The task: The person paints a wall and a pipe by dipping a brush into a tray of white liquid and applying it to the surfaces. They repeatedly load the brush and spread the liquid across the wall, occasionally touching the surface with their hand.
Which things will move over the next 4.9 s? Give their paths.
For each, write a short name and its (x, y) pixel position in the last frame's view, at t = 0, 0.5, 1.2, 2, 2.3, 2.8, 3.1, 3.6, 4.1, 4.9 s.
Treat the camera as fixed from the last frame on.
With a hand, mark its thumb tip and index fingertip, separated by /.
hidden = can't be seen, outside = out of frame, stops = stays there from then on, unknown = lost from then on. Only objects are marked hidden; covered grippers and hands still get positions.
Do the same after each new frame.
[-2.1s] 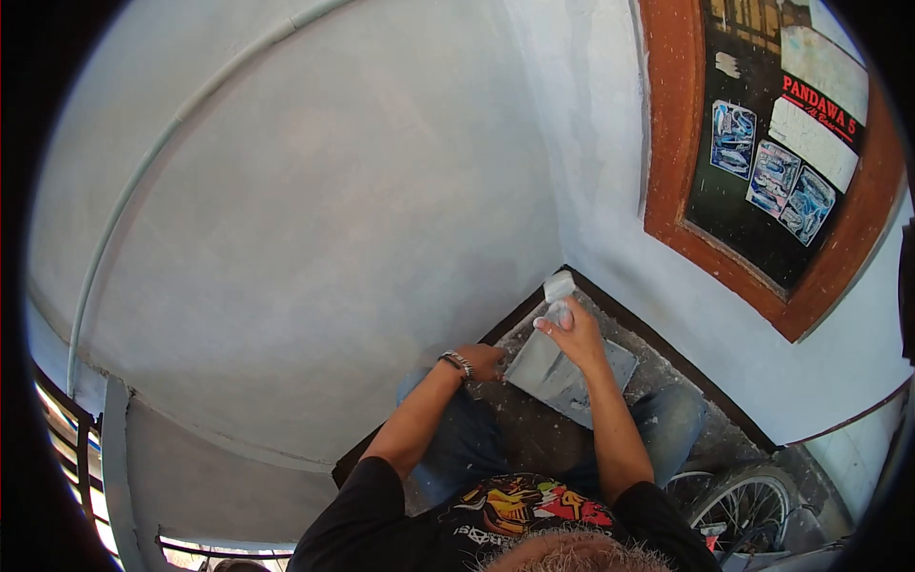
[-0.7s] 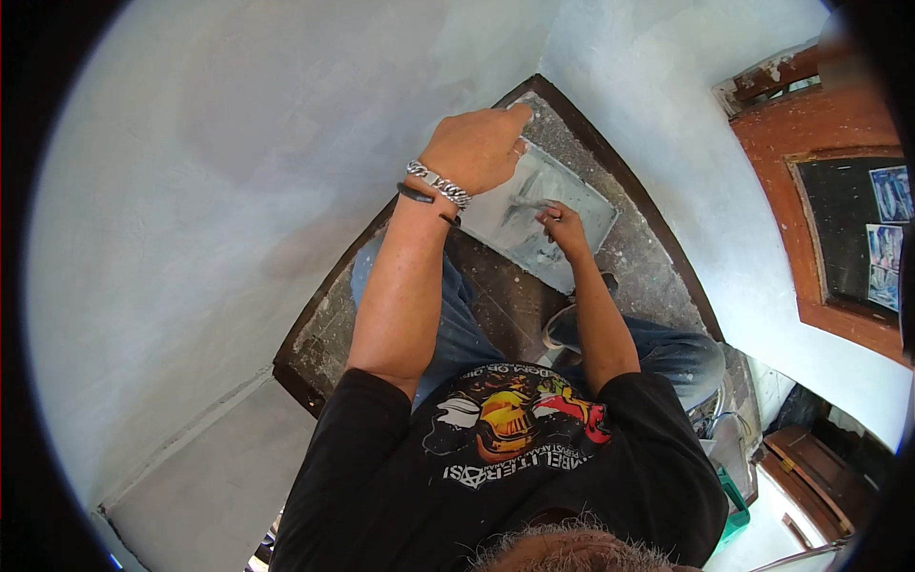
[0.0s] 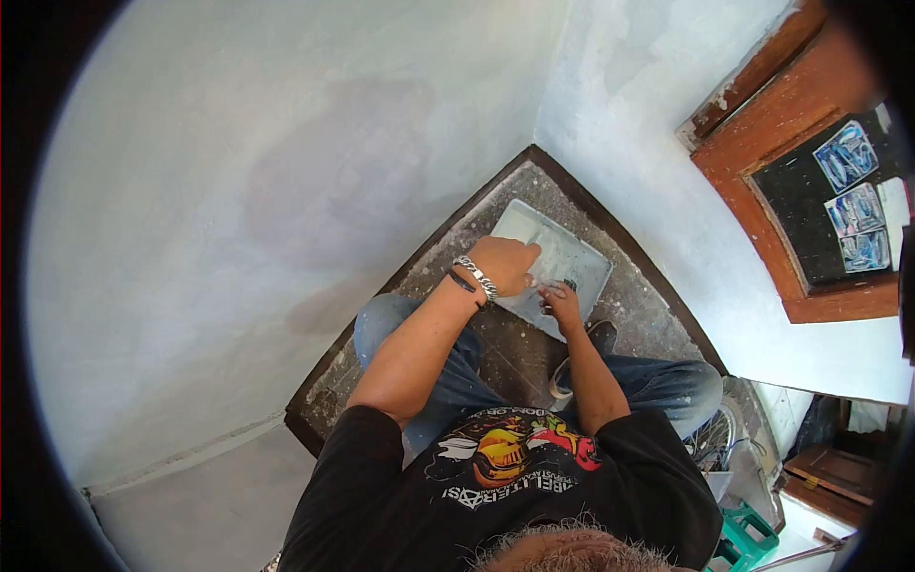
paintbrush with paint-covered handle: (545, 290) (545, 294) (643, 225) hidden hidden hidden hidden hidden hidden hidden
left hand: (530, 283)/(526, 260) (529, 273)/(526, 246) (513, 254)/(505, 216) (523, 212)/(517, 185) (529, 198)/(521, 174) (534, 196)/(524, 172) (535, 196)/(523, 173) (534, 195)/(522, 172) stops
right hand: (544, 287)/(542, 285) (554, 296)/(552, 298) (669, 273)/(660, 248) unknown

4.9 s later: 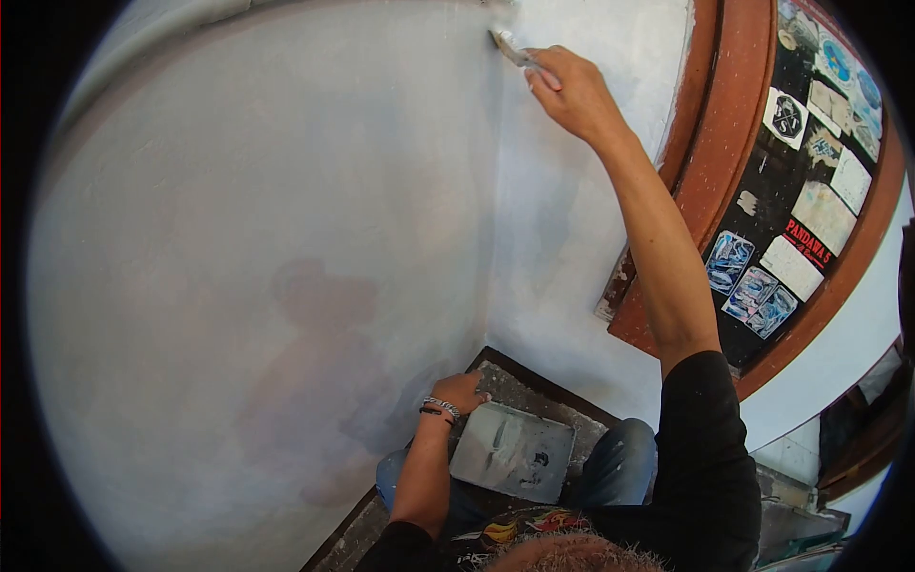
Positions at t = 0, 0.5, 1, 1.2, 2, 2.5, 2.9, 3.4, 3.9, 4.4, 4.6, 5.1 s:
paintbrush with paint-covered handle: (519, 57) (521, 57) (515, 35) (519, 40) (514, 32) (536, 32) (520, 28) (554, 32) (553, 31) (550, 22) (549, 28) (516, 42)
right hand: (535, 72)/(528, 56) (536, 79)/(533, 62) (535, 64)/(529, 43) (543, 70)/(537, 50) (527, 62)/(520, 41) (549, 63)/(545, 41) (537, 55)/(534, 35) (582, 50)/(580, 40) (594, 34)/(587, 44) (588, 28)/(581, 35) (569, 40)/(570, 35) (532, 70)/(529, 53)

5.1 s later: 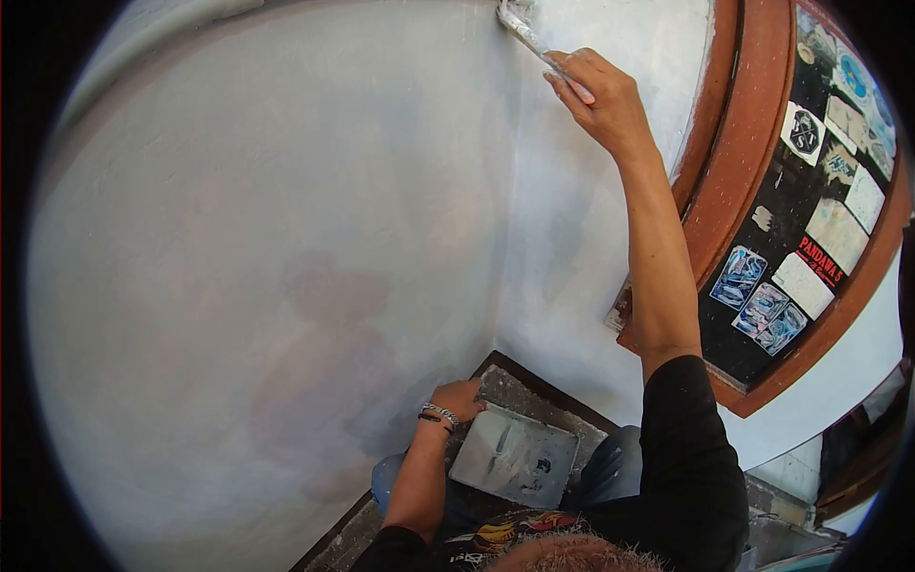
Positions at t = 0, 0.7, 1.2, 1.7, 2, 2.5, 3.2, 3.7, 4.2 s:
paintbrush with paint-covered handle: (535, 47) (530, 53) (561, 56) (559, 63) (554, 72) (573, 57) (575, 273) (504, 452) (511, 464)
left hand: (487, 405)/(476, 389) (447, 402)/(444, 382) (387, 487)/(373, 474) (400, 495)/(380, 480) (400, 496)/(375, 480) (407, 491)/(382, 474) (404, 496)/(378, 477) (299, 504)/(285, 497) unknown
right hand: (551, 76)/(548, 58) (536, 83)/(540, 58) (570, 93)/(576, 71) (565, 84)/(568, 74) (557, 97)/(564, 82) (586, 82)/(585, 62) (587, 277)/(579, 267) (510, 466)/(505, 459) (517, 477)/(516, 464)

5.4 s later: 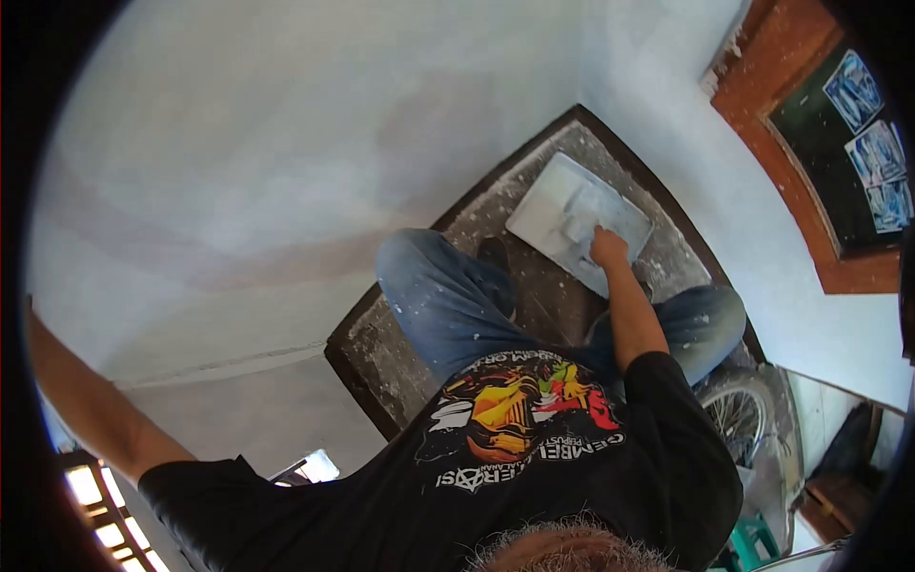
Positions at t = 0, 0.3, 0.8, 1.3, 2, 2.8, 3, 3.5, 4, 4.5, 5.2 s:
paintbrush with paint-covered handle: (585, 227) (583, 197) (576, 120) hidden hidden hidden hidden hidden hidden hidden hidden

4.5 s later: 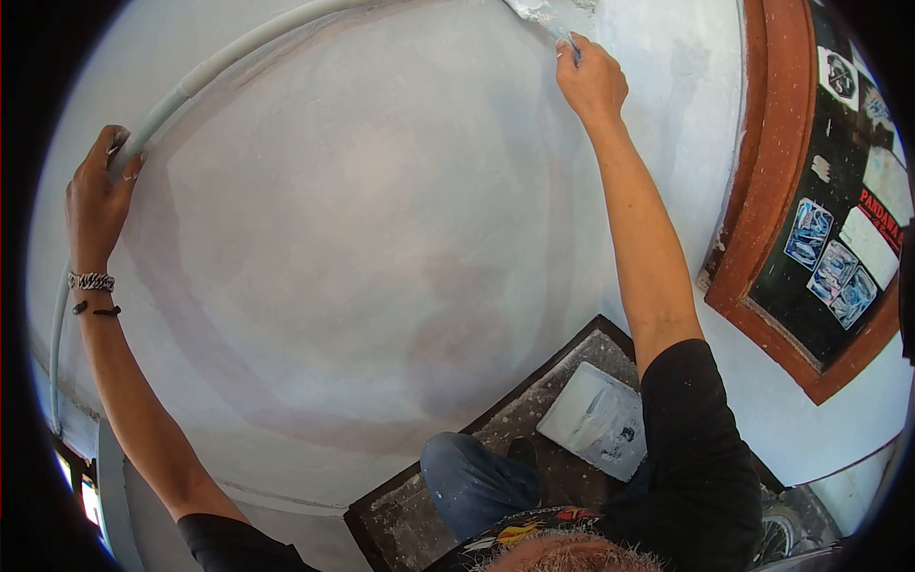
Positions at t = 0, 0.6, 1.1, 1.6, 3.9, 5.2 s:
paintbrush with paint-covered handle: (545, 19) (543, 22) (551, 25) (560, 26) (613, 422) (546, 28)
left hand: (129, 156)/(120, 128) (129, 150)/(127, 105) (129, 146)/(127, 109) (131, 147)/(129, 110) (158, 145)/(135, 124) (136, 141)/(132, 114)
right hand: (565, 45)/(574, 38) (565, 48)/(570, 41) (569, 47)/(577, 39) (572, 50)/(578, 51) (630, 426)/(628, 438) (553, 55)/(565, 44)

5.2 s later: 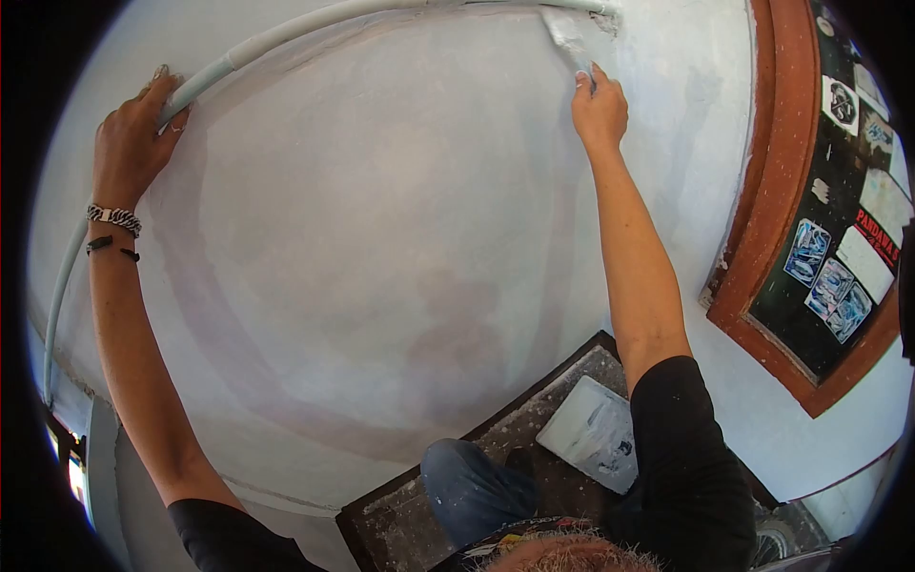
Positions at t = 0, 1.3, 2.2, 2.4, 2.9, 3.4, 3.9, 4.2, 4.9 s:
paintbrush with paint-covered handle: (575, 50) (556, 42) (597, 71) (613, 55) (523, 48) (587, 46) (600, 76) (556, 70) (489, 71)
right hand: (580, 76)/(591, 66) (576, 71)/(579, 64) (621, 101)/(625, 91) (628, 86)/(634, 78) (547, 84)/(551, 74) (601, 76)/(607, 64) (613, 102)/(619, 88) (575, 106)/(580, 88) (513, 115)/(519, 87)

